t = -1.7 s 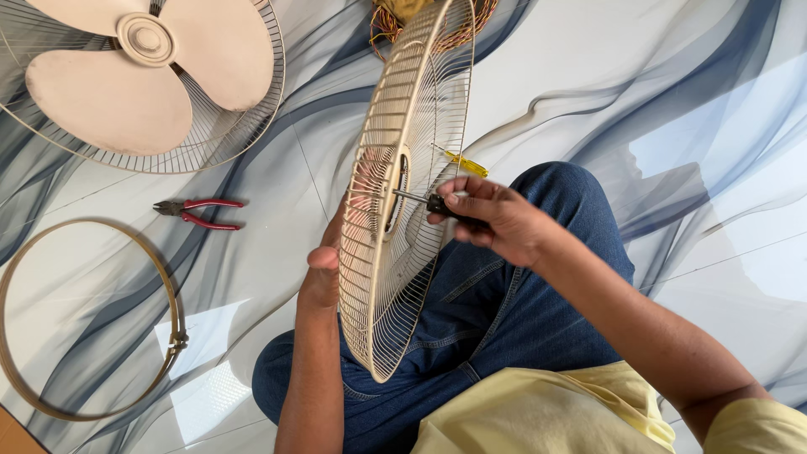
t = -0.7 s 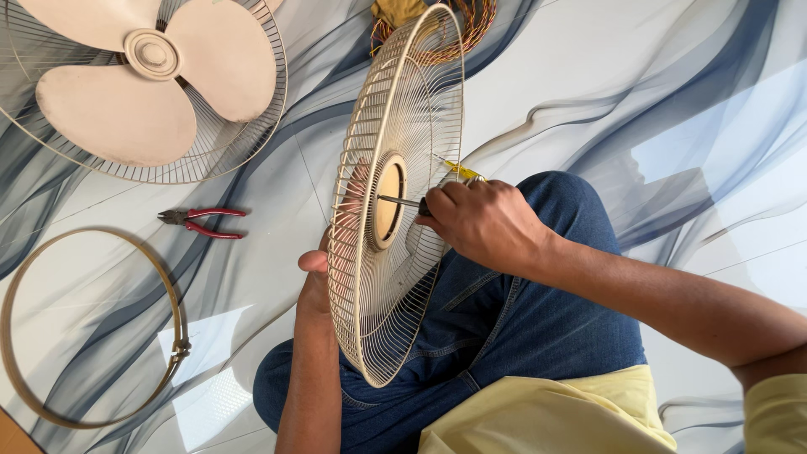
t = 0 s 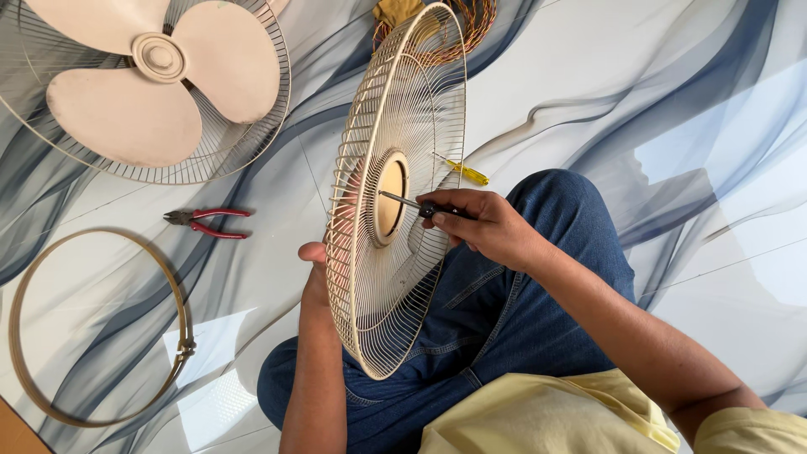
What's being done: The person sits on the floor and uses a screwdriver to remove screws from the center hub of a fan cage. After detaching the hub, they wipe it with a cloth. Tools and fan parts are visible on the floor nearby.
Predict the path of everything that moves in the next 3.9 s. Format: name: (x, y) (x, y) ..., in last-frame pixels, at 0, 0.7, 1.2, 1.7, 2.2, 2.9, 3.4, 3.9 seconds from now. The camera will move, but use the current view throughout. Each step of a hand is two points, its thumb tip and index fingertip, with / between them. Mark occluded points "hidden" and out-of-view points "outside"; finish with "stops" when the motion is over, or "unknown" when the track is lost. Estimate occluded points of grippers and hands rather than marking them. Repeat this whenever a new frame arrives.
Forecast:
cream wire fan cage: (393, 194) (405, 194) stops
black-handled screwdriver: (426, 209) (440, 219) (440, 216) (442, 209) (446, 205) (443, 211) (446, 211) (439, 209)
left hand: (308, 262)/(369, 197) (314, 266)/(371, 201) (318, 262)/(370, 198) (330, 269)/(380, 194) (331, 273)/(370, 170) (313, 276)/(378, 186) (320, 281)/(372, 186) (313, 279)/(373, 189)
right hand: (437, 217)/(421, 203) (457, 220)/(438, 217) (457, 219)/(443, 214) (441, 210)/(452, 224) (437, 224)/(452, 199) (450, 213)/(448, 205) (456, 211)/(450, 204) (447, 199)/(443, 221)

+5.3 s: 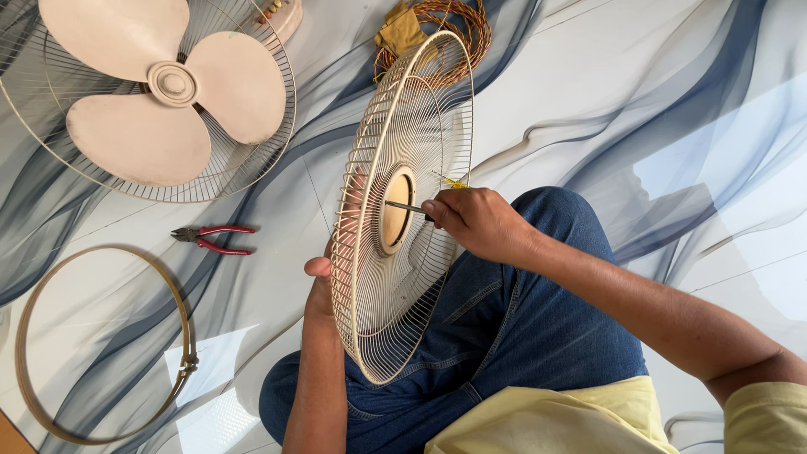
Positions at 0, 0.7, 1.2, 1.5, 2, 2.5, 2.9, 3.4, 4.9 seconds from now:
cream wire fan cage: hidden hidden hidden (406, 210) (399, 209) (379, 190) (369, 189) (372, 186) (353, 189)
black-handled screwdriver: (427, 212) (430, 208) (439, 217) (443, 226) (428, 216) (401, 189) (389, 198) (387, 183) (378, 202)
round beige hub cap: hidden hidden hidden (401, 210) (396, 208) (377, 195) (369, 194) (372, 191) (353, 197)
right hand: (427, 206)/(442, 222) (427, 211)/(440, 207) (439, 203)/(439, 239) (447, 213)/(453, 245) (428, 231)/(446, 217) (400, 186)/(405, 193) (385, 187)/(394, 221) (381, 199)/(399, 180) (383, 205)/(385, 205)

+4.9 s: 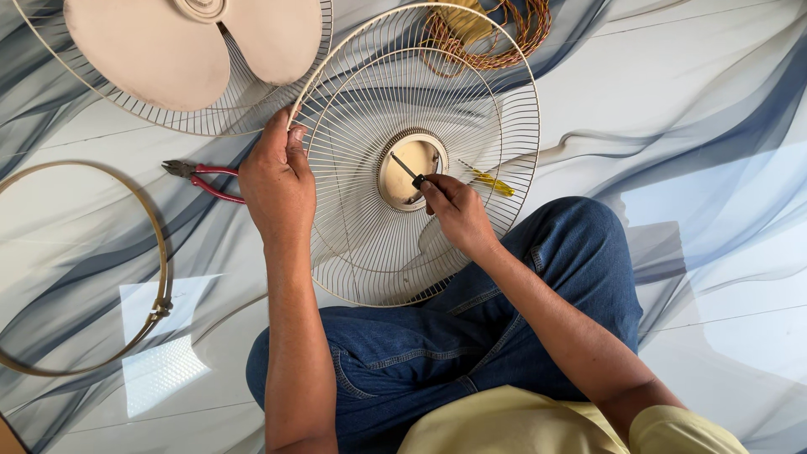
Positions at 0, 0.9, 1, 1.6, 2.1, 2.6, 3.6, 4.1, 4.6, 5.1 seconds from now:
cream wire fan cage: (414, 161) (408, 166) (407, 167) (412, 173) (411, 171) (413, 174) (428, 177) (439, 180) stops
black-handled screwdriver: (419, 182) (416, 171) (415, 172) (420, 173) (419, 175) (434, 177) (434, 199) (462, 211) (462, 206) (463, 205)
round beige hub cap: (411, 170) (405, 175) (404, 175) (409, 181) (406, 179) (408, 182) (422, 184) (436, 188) stops
left hand: (294, 132)/(290, 106) (299, 150)/(290, 124) (299, 151)/(289, 126) (301, 158)/(293, 131) (305, 161)/(296, 134) (307, 173)/(299, 137) (349, 158)/(368, 147) (358, 155)/(377, 147) (357, 156)/(381, 150) (355, 156)/(384, 153)
right hand: (427, 185)/(423, 186) (418, 172)/(433, 186) (415, 176)/(434, 186) (422, 174)/(442, 187) (413, 184)/(432, 177) (423, 185)/(438, 165) (434, 209)/(425, 192) (461, 224)/(468, 205) (461, 217)/(467, 202) (463, 215)/(468, 201)

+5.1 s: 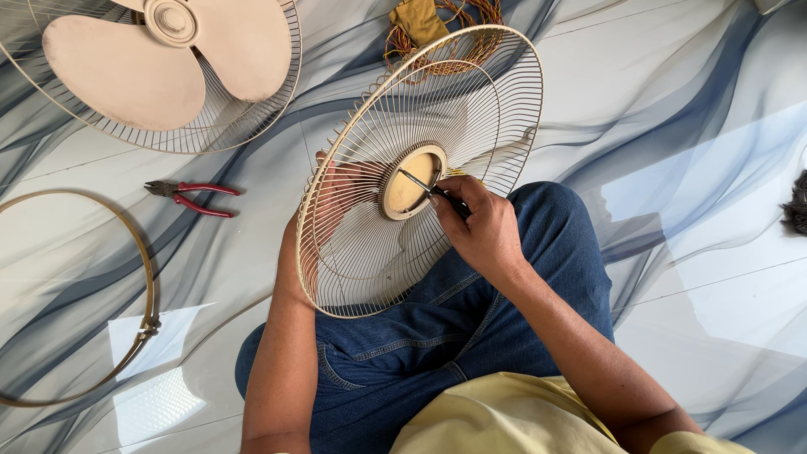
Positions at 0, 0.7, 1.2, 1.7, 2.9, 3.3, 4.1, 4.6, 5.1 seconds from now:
cream wire fan cage: (416, 175) (424, 177) (423, 177) (430, 176) (432, 180) (431, 179) (428, 178) (436, 176) (437, 177)
black-handled screwdriver: (438, 192) (444, 188) (439, 181) (442, 177) (449, 182) (452, 187) (469, 194) (467, 203) (459, 197)
round beige hub cap: (412, 182) (418, 181) (418, 179) (423, 179) (426, 181) (424, 181) (423, 180) (430, 178) (431, 180)
left hand: (335, 152)/(363, 152) (337, 150)/(371, 154) (338, 148)/(375, 155) (348, 150)/(377, 161) (348, 152)/(386, 162) (349, 150)/(387, 160) (340, 156)/(380, 162) stops
right hand: (438, 201)/(443, 188) (436, 196)/(458, 198) (443, 199)/(447, 187) (443, 177)/(468, 191) (451, 183)/(466, 188) (442, 197)/(459, 189) (467, 205)/(466, 183) (470, 212)/(474, 198) (465, 203)/(466, 194)

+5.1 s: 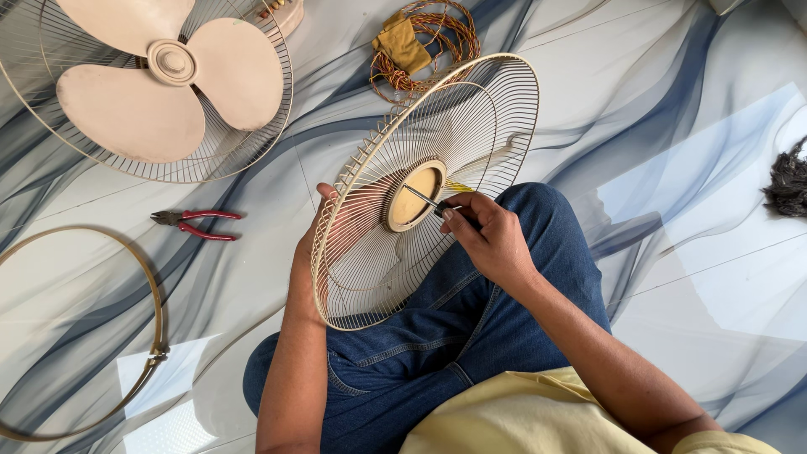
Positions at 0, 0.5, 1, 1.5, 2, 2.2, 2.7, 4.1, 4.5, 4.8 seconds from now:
cream wire fan cage: (420, 193) (423, 197) (427, 196) (421, 195) (391, 186) (385, 185) (384, 184) (386, 184) (365, 195) (358, 203)
black-handled screwdriver: (443, 209) (443, 210) (451, 210) (443, 205) (409, 185) (403, 190) (400, 187) (406, 173) (404, 182) (395, 180)
round beige hub cap: (415, 195) (417, 198) (423, 197) (415, 195) (393, 191) (388, 190) (388, 189) (385, 190) (356, 197) (344, 205)
left hand: (327, 186)/(365, 187) (328, 186)/(368, 188) (329, 190)/(369, 191) (325, 181)/(371, 183) (297, 168)/(345, 170) (291, 168)/(340, 170) (287, 167)/(339, 169) (272, 182)/(333, 180) (237, 185)/(311, 178) (236, 187)/(268, 182)
right hand: (449, 215)/(449, 207) (445, 211)/(447, 207) (443, 214)/(458, 199) (432, 215)/(447, 190) (403, 190)/(420, 187) (393, 199)/(412, 183) (397, 190)/(410, 184) (391, 175)/(390, 178) (384, 196)/(382, 192) (369, 199)/(366, 190)

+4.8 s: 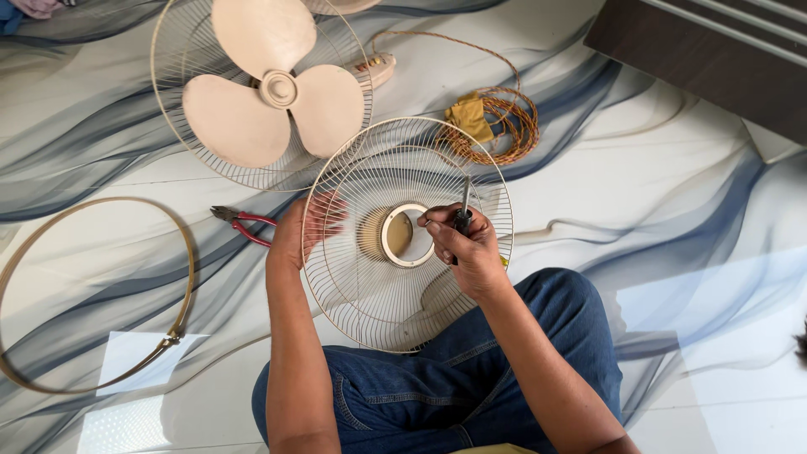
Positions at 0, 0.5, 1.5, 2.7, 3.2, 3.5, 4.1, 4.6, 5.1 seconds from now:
black-handled screwdriver: (463, 217) (445, 217) (475, 210) (484, 204) (552, 190) (534, 178) (505, 184) (510, 204) (501, 186)
left hand: (313, 190)/(338, 194) (315, 211)/(313, 213) (426, 231)/(427, 214) (445, 225)/(444, 217) (473, 224)/(475, 221) (460, 222)/(461, 220) (430, 216)/(430, 217) (447, 308)/(431, 262) (437, 334)/(443, 288)
right hand: (435, 228)/(434, 219) (421, 228)/(416, 218) (442, 227)/(458, 209) (460, 219)/(470, 200) (532, 192)/(542, 189) (514, 186)/(526, 184) (495, 188)/(500, 189) (500, 217)/(508, 219) (493, 195)/(495, 197)

